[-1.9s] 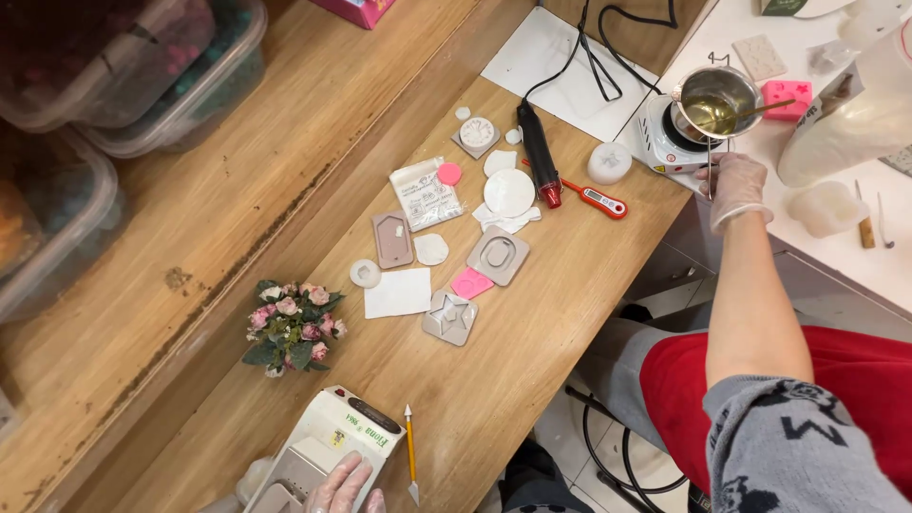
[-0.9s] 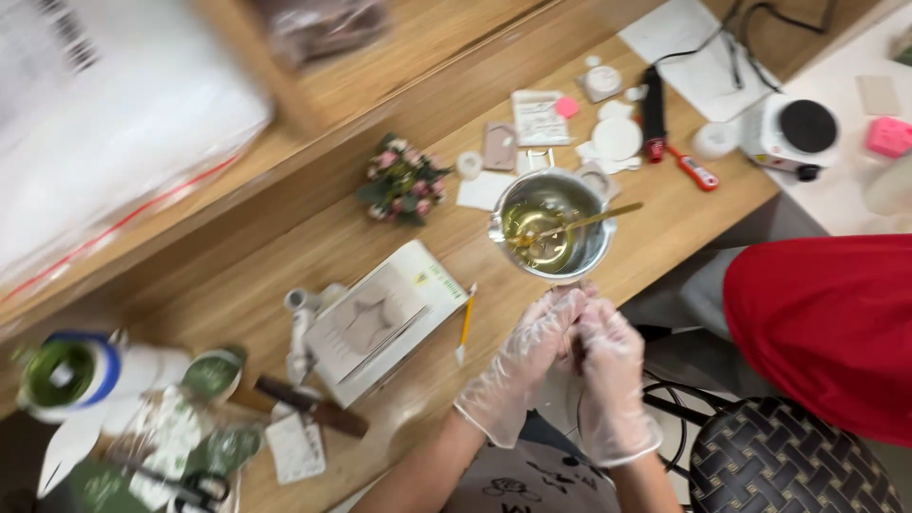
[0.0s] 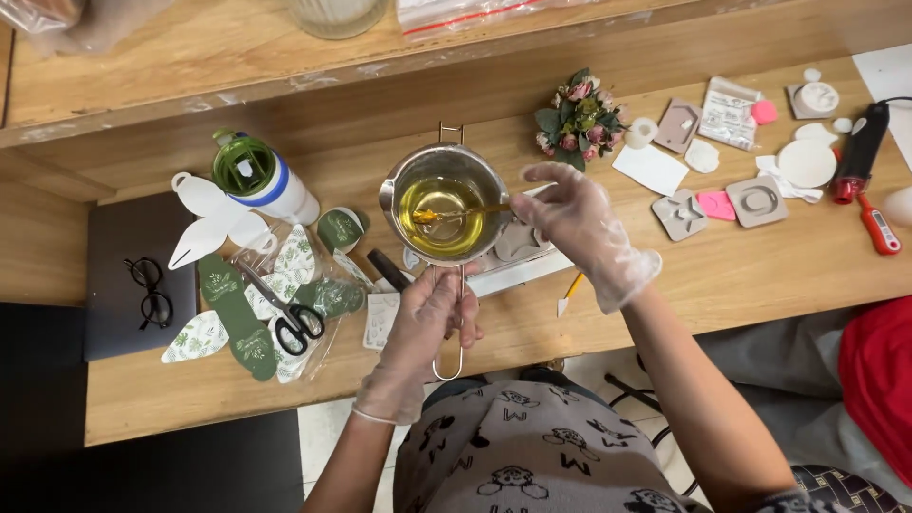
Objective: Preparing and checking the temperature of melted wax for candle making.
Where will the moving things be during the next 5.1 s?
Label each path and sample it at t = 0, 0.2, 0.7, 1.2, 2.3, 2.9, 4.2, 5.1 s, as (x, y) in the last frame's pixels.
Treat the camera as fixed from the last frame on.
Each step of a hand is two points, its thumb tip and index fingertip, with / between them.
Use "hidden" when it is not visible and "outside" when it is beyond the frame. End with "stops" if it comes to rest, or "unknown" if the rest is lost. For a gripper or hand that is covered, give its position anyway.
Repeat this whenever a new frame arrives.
steel melting pot with wire handle: (446, 205) (449, 210) (464, 212) (469, 215) (477, 213) stops
long gold spoon: (470, 212) (466, 209) (513, 179) (540, 197) (554, 213) stops
left hand: (450, 275)/(475, 265) (449, 278)/(476, 271) (454, 275)/(479, 275) (457, 272)/(477, 284) (462, 271)/(476, 287) (466, 270)/(469, 297) (468, 271)/(474, 294) (463, 271)/(476, 286)
right hand: (509, 203)/(529, 179) (501, 194)/(506, 181) (537, 178)/(527, 165) (580, 198)/(570, 187) (593, 214)/(584, 205) stops

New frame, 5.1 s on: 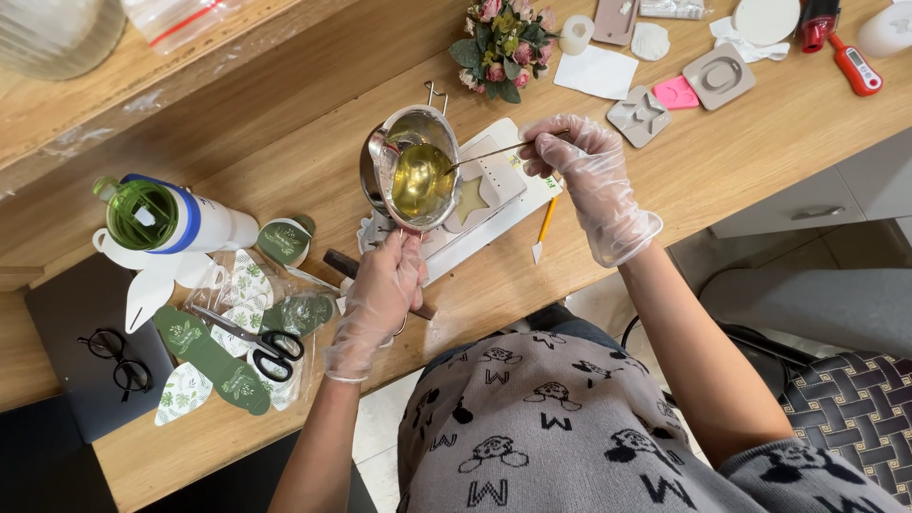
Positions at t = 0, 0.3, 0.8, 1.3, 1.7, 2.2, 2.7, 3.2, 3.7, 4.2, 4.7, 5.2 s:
steel melting pot with wire handle: (412, 168) (413, 170) (412, 167) (392, 157) (388, 161) (352, 161) (293, 178) (281, 186) (403, 148) outside outside outside
long gold spoon: (494, 152) (495, 153) (495, 152) (484, 133) (483, 132) (493, 101) (507, 95) (507, 92) (585, 66) outside outside outside
left hand: (413, 240)/(432, 252) (412, 241)/(431, 252) (407, 237)/(432, 240) (393, 224)/(420, 227) (388, 223)/(419, 224) (386, 212)/(422, 212) (391, 198)/(431, 198) (398, 193)/(440, 193) (482, 186)/(518, 197) (725, 198)/(757, 222) outside outside
right hand: (537, 145)/(526, 134) (536, 145)/(526, 136) (537, 144)/(526, 135) (533, 117)/(521, 112) (532, 111)/(520, 106) (556, 70)/(541, 68) (575, 59)/(562, 58) (570, 58)/(549, 57) (663, 37)/(643, 32) outside outside outside

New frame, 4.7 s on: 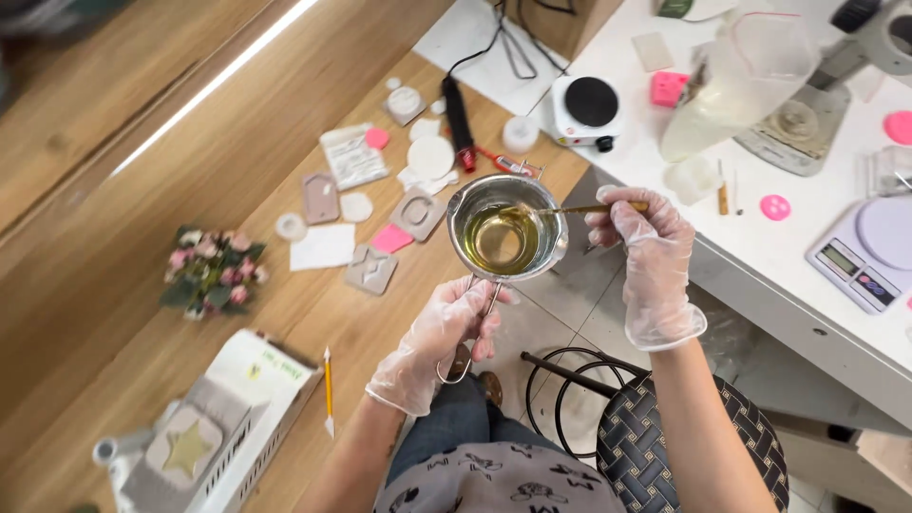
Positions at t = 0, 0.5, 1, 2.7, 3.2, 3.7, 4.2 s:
steel melting pot with wire handle: (506, 228) (592, 105) (599, 74) hidden hidden (591, 91) (591, 91)
long gold spoon: (577, 209) (646, 125) (633, 89) hidden (434, 228) (526, 388) (631, 153)
ribbed clear glass: outside outside outside outside outside (310, 421) (581, 180)
left hand: (483, 284)/(504, 296) (569, 167)/(566, 176) (583, 134)/(577, 138) outside unknown
right hand: (615, 204)/(604, 197) (684, 139)/(679, 127) (656, 103)/(651, 91) unknown

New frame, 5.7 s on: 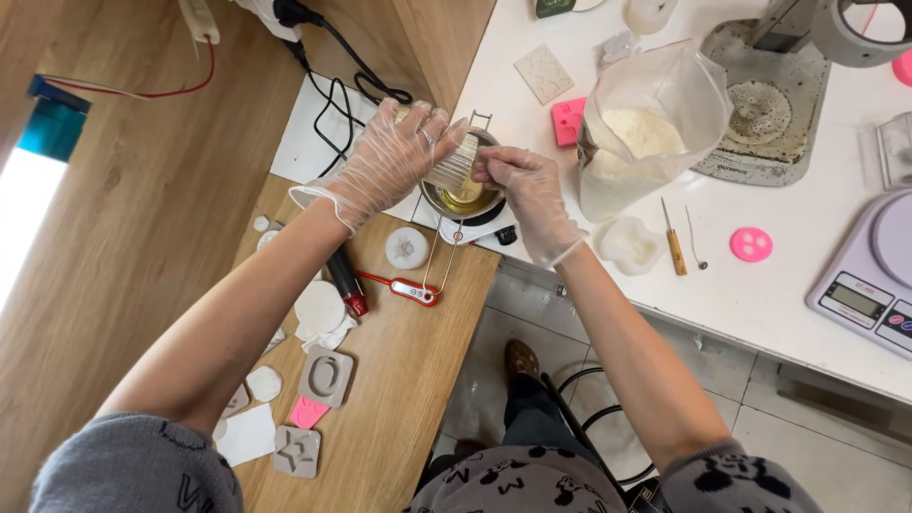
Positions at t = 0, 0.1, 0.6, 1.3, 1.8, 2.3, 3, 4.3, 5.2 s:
long gold spoon: (477, 165) (478, 162) (485, 161) (496, 150) (508, 159) (467, 167) (494, 170) (492, 183) (484, 206)
ribbed clear glass: (445, 154) (446, 152) (458, 158) (445, 149) (436, 154) (428, 167) (428, 156) stops
left hand: (413, 157)/(458, 126) (429, 145)/(464, 115) (437, 139)/(473, 115) (426, 146)/(450, 114) (418, 143)/(445, 112) (414, 174)/(429, 133) (404, 163)/(439, 125) (419, 150)/(439, 125) (409, 159)/(441, 126)
right hand: (487, 164)/(481, 151) (492, 165)/(481, 154) (505, 167)/(493, 156) (532, 148)/(519, 146) (551, 159)/(537, 157) (485, 168)/(469, 162) (529, 178)/(514, 166) (526, 200)/(512, 186) (511, 228)/(496, 217)

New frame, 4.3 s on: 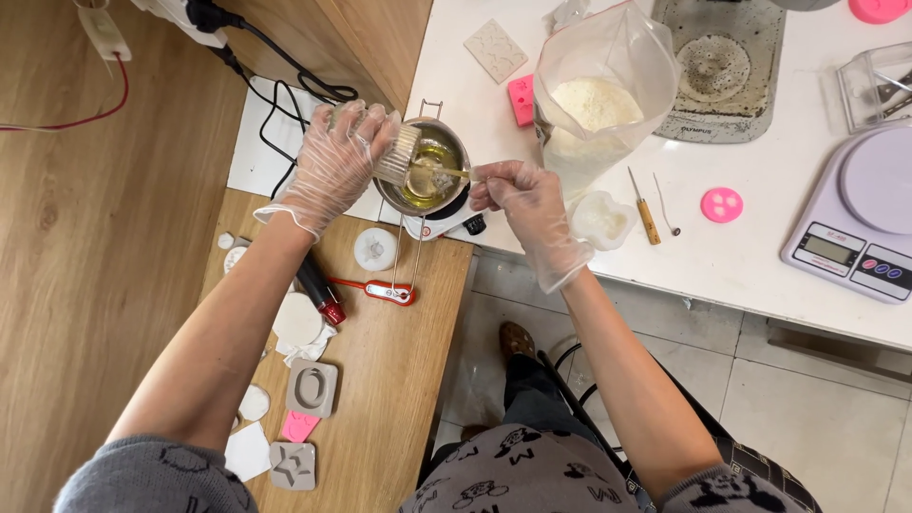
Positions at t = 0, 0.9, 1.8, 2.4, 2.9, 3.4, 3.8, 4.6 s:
long gold spoon: (453, 172) (449, 197) (444, 169) (421, 155) (432, 169) (442, 165) (471, 179) (387, 166)
ribbed clear glass: (389, 148) (388, 147) (391, 153) (363, 149) (371, 160) (370, 149) (354, 154) (367, 164)
left hand: (377, 145)/(392, 117) (369, 156)/(394, 117) (368, 158)/(397, 119) (382, 167)/(350, 118) (363, 164)/(363, 120) (352, 148)/(370, 115) (360, 177)/(333, 111) (371, 178)/(345, 123)
right hand: (490, 185)/(474, 173) (480, 216)/(462, 207) (477, 181)/(461, 169) (472, 168)/(452, 157) (457, 168)/(441, 165) (477, 168)/(462, 158) (510, 186)/(497, 179) (419, 168)/(404, 155)

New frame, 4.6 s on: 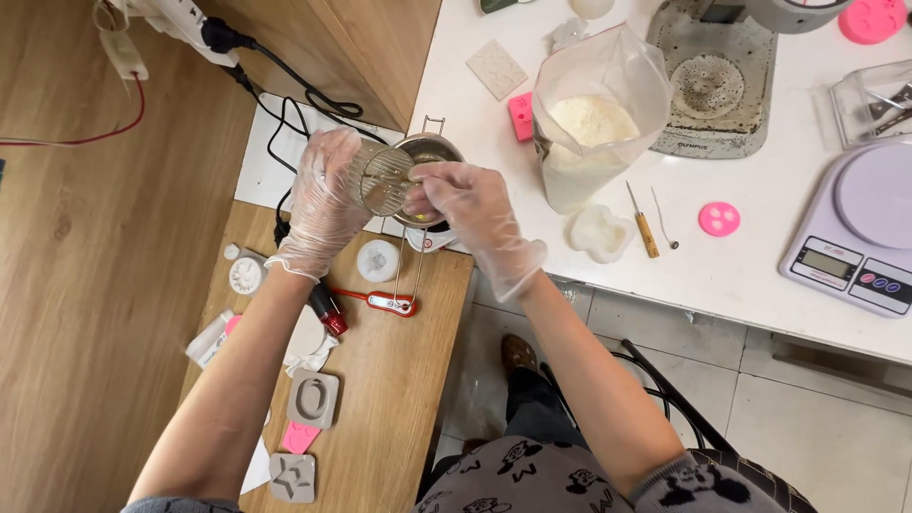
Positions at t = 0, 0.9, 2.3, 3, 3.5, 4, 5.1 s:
long gold spoon: (399, 181) (404, 176) (471, 181) (464, 165) (449, 154) (450, 168) (452, 166)
ribbed clear glass: (378, 178) (383, 176) (258, 253) (207, 202) (234, 160) (242, 156) (203, 189)
left hand: (381, 192)/(358, 138) (383, 190)/(367, 135) (338, 250)/(268, 238) (274, 208)/(209, 201) (286, 171)/(228, 162) (289, 168)/(241, 165) (286, 441)/(256, 437)
right hand: (429, 183)/(415, 170) (430, 175)/(418, 167) (513, 190)/(504, 179) (489, 162)/(478, 155) (471, 160)/(465, 154) (477, 172)/(464, 165) (518, 136)/(511, 113)

